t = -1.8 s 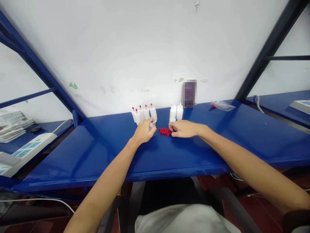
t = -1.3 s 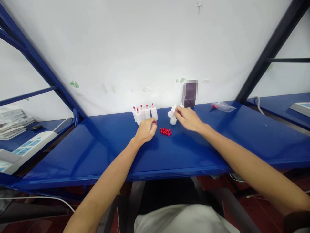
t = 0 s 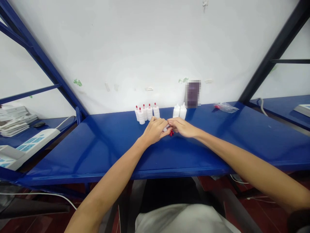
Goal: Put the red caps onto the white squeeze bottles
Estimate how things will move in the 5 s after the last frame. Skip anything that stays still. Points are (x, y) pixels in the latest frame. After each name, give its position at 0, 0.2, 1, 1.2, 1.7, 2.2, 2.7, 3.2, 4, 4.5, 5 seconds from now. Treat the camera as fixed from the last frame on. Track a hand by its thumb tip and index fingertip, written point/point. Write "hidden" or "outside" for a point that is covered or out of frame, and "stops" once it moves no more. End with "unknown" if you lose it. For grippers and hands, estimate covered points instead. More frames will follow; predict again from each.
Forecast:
white squeeze bottle: (165, 128) (165, 128) (158, 126) (161, 127) (181, 115) hidden hidden hidden hidden hidden hidden
white squeeze bottle: hidden hidden hidden hidden hidden hidden (161, 127) (154, 124) (164, 126) (183, 115) (182, 115)
left hand: (170, 128)/(166, 129) (171, 127)/(167, 128) (158, 120)/(160, 130) (162, 121)/(162, 131) (159, 116)/(163, 127) (158, 115)/(163, 122) (164, 121)/(163, 131) (154, 118)/(154, 128) (170, 130)/(167, 125) (139, 111)/(139, 113) (147, 115)/(145, 114)
right hand: (168, 122)/(172, 128) (167, 121)/(173, 127) (176, 132)/(178, 133) (170, 126)/(171, 128) (181, 110)/(182, 116) (174, 115)/(174, 118) (164, 127)/(169, 130) (177, 129)/(181, 131) (167, 125)/(169, 128) (183, 108)/(183, 108) (179, 110)/(180, 115)

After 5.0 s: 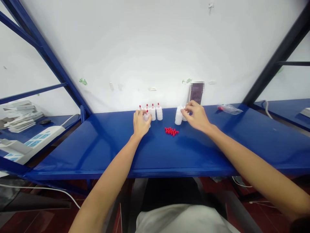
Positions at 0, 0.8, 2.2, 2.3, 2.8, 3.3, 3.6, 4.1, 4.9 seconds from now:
white squeeze bottle: (146, 116) (165, 126) (157, 122) (158, 122) (178, 124) (179, 117) hidden hidden hidden
white squeeze bottle: hidden hidden hidden hidden (158, 125) (158, 122) (164, 128) (160, 123) (165, 128)
left hand: (150, 115)/(148, 114) (164, 125)/(166, 123) (162, 121)/(161, 121) (163, 123)/(162, 121) (164, 123)/(162, 125) (160, 122)/(162, 122) (168, 129)/(169, 127) (161, 124)/(165, 118) (170, 129)/(171, 123)
right hand: (182, 110)/(183, 115) (171, 121)/(175, 128) (181, 126)/(175, 124) (179, 125)/(174, 124) (177, 122)/(182, 127) (181, 121)/(186, 124) (167, 125)/(175, 130) (176, 116)/(184, 123) (172, 125)/(172, 128)

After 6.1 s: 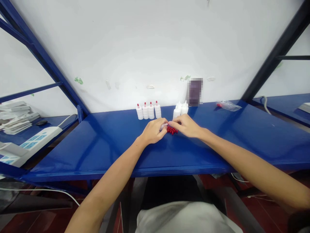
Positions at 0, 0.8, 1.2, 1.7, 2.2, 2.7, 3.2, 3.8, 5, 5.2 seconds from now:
white squeeze bottle: (163, 127) (157, 121) (163, 123) (184, 115) (183, 116) (183, 116) (183, 116) (182, 116) hidden hidden
white squeeze bottle: hidden hidden hidden (156, 122) (161, 123) (161, 123) (161, 122) (160, 122) (164, 124) (165, 125)
small red cap: hidden hidden hidden (159, 117) (166, 119) (167, 119) (165, 119) (165, 119) (169, 122) hidden
left hand: (166, 127)/(168, 127) (160, 121)/(162, 119) (168, 125)/(168, 120) (161, 118)/(161, 121) (166, 123)/(166, 120) (166, 124)/(167, 122) (164, 123)/(165, 121) (164, 123)/(164, 121) (167, 126)/(168, 123) (167, 126)/(169, 124)
right hand: (168, 123)/(177, 129) (180, 131)/(183, 132) (174, 123)/(175, 126) (189, 108)/(189, 113) (182, 109)/(182, 115) (183, 112)/(183, 113) (181, 114)/(179, 114) (186, 115)/(181, 112) (169, 124)/(170, 124) (170, 120)/(174, 127)

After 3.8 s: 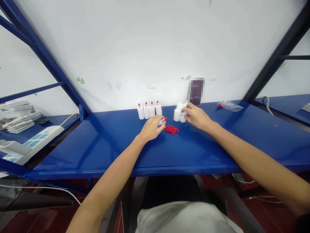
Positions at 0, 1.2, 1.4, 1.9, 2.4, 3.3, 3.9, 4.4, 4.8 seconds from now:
white squeeze bottle: (161, 122) (165, 124) (166, 125) (161, 122) (166, 124) (183, 115) hidden hidden hidden
white squeeze bottle: hidden hidden hidden hidden hidden (159, 121) (162, 122) (162, 121) (172, 120)
left hand: (165, 123)/(165, 121) (168, 126)/(169, 123) (168, 126)/(170, 124) (162, 123)/(165, 120) (170, 127)/(171, 121) (162, 121)/(163, 122) (163, 123)/(167, 120) (166, 124)/(167, 118) (166, 122)/(166, 114)
right hand: (187, 115)/(182, 112) (170, 123)/(171, 124) (171, 120)/(175, 127) (181, 129)/(185, 132) (172, 123)/(173, 126) (185, 107)/(185, 109) (173, 117)/(178, 124) (180, 130)/(181, 130) (175, 115)/(178, 120)

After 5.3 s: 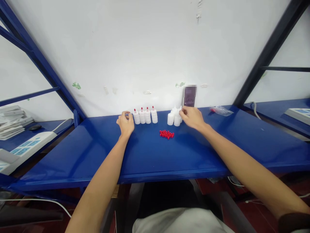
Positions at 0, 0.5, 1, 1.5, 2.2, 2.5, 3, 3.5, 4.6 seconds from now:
white squeeze bottle: (137, 118) (137, 118) (137, 117) (137, 119) (159, 131) (154, 128) (147, 123) (152, 125) hidden
left hand: (129, 115)/(131, 113) (131, 114)/(132, 115) (141, 117)/(140, 114) (140, 120)/(141, 118) (160, 131)/(159, 132) (162, 130)/(161, 130) (151, 122)/(151, 125) (158, 125)/(155, 125) (165, 129)/(162, 124)
right hand: (181, 112)/(182, 116) (180, 111)/(181, 114) (180, 112)/(180, 113) (167, 126)/(172, 126) (162, 129)/(166, 132) (164, 127)/(169, 132) (177, 133)/(182, 136) (178, 128)/(178, 131) (166, 122)/(167, 127)

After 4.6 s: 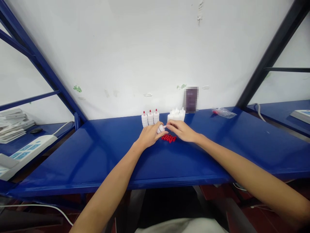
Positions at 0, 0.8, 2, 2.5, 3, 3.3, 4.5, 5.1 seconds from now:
white squeeze bottle: hidden (159, 132) (153, 129) (168, 124) (181, 124) (182, 124) hidden hidden
white squeeze bottle: hidden hidden hidden (159, 132) (154, 131) (157, 131) (155, 130) (181, 123)
left hand: (167, 133)/(163, 127) (163, 133)/(163, 131) (157, 129)/(157, 130) (167, 132)/(165, 127) (157, 128)/(155, 135) (158, 133)/(159, 135) (158, 131)/(159, 128) (160, 132)/(162, 129)
right hand: (167, 126)/(169, 131) (166, 130)/(167, 131) (179, 140)/(184, 141) (171, 123)/(174, 128) (179, 121)/(186, 126) (174, 120)/(180, 127) (180, 139)/(181, 140) (180, 118)/(183, 124)

